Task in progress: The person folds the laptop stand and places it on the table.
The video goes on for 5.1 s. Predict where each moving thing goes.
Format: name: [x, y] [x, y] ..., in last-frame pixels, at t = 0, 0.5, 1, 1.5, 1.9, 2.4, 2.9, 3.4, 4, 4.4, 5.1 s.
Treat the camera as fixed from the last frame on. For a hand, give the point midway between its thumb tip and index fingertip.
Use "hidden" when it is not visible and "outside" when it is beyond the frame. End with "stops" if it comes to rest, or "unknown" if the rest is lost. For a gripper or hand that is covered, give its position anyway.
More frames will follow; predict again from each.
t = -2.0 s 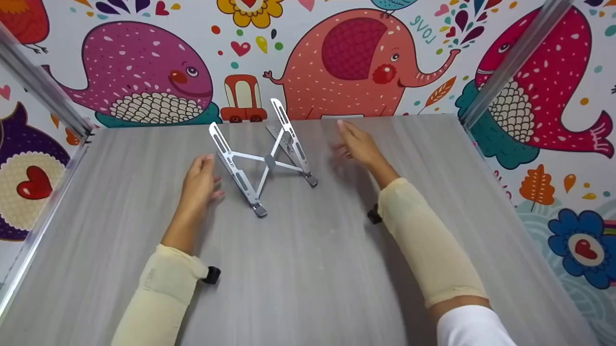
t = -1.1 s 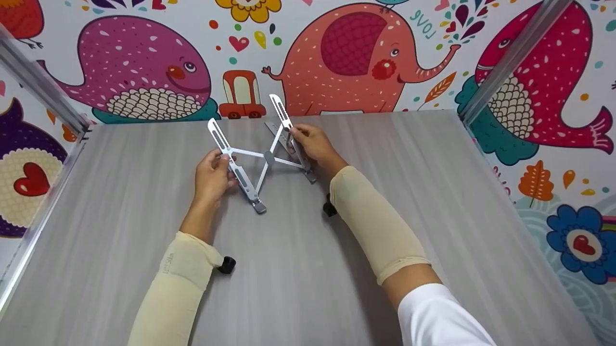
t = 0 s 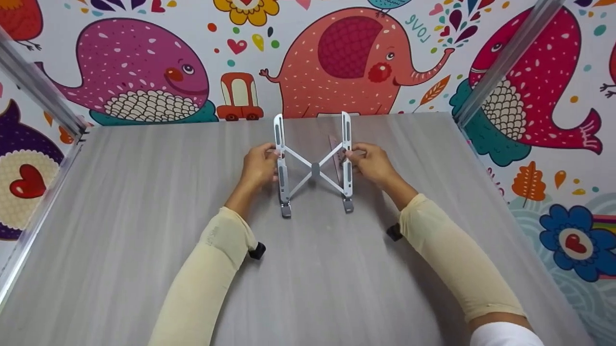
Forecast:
left hand: [279, 154] [282, 158] [283, 163] [283, 163] [285, 163] [287, 162] [290, 161] [292, 161] [296, 160] [299, 159] [303, 157]
right hand: [346, 159] [348, 161] [347, 161] [348, 161] [345, 161] [344, 161] [340, 162] [336, 162] [331, 162] [326, 162] [317, 161]

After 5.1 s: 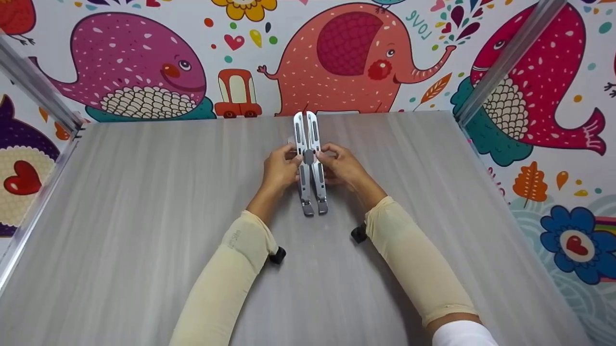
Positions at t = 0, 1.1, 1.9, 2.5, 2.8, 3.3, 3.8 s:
left hand: [301, 156] [305, 155] [309, 185] [309, 187] [312, 190] [313, 193] [310, 196]
right hand: [315, 159] [314, 159] [309, 123] [300, 123] [303, 123] [301, 122] [309, 122]

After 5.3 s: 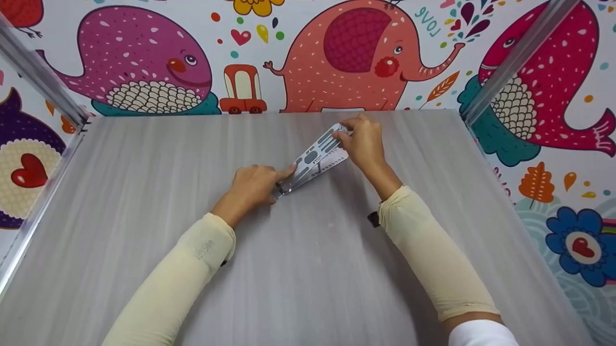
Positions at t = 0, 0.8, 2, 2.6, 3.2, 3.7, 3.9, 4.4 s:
left hand: [287, 188] [282, 184] [274, 195] [271, 193] [265, 181] [267, 171] stops
right hand: [334, 131] [344, 123] [337, 159] [340, 166] [345, 179] [348, 191] stops

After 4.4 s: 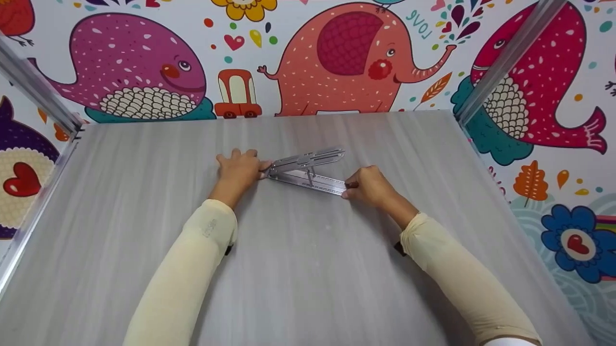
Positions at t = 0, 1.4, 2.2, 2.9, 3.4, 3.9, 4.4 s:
silver folding laptop stand: [306, 166] [306, 167] [311, 167] [313, 173] [311, 176] stops
left hand: [265, 171] [293, 168] [297, 163] [306, 164] [307, 169] stops
right hand: [344, 194] [339, 194] [335, 204] [315, 225] [306, 230] [311, 233] [316, 229]

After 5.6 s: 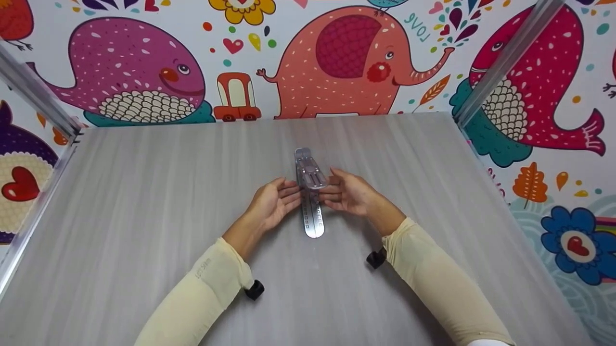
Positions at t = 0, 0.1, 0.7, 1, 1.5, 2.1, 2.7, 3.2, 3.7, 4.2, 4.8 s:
left hand: [291, 185] [291, 185] [293, 182] [293, 180] [289, 171] [290, 172] [292, 174] [305, 183] [314, 227] [313, 221] [313, 209]
right hand: [326, 179] [326, 179] [322, 180] [321, 176] [318, 171] [312, 183] [312, 190] [310, 201] [313, 223] [312, 219] [312, 208]

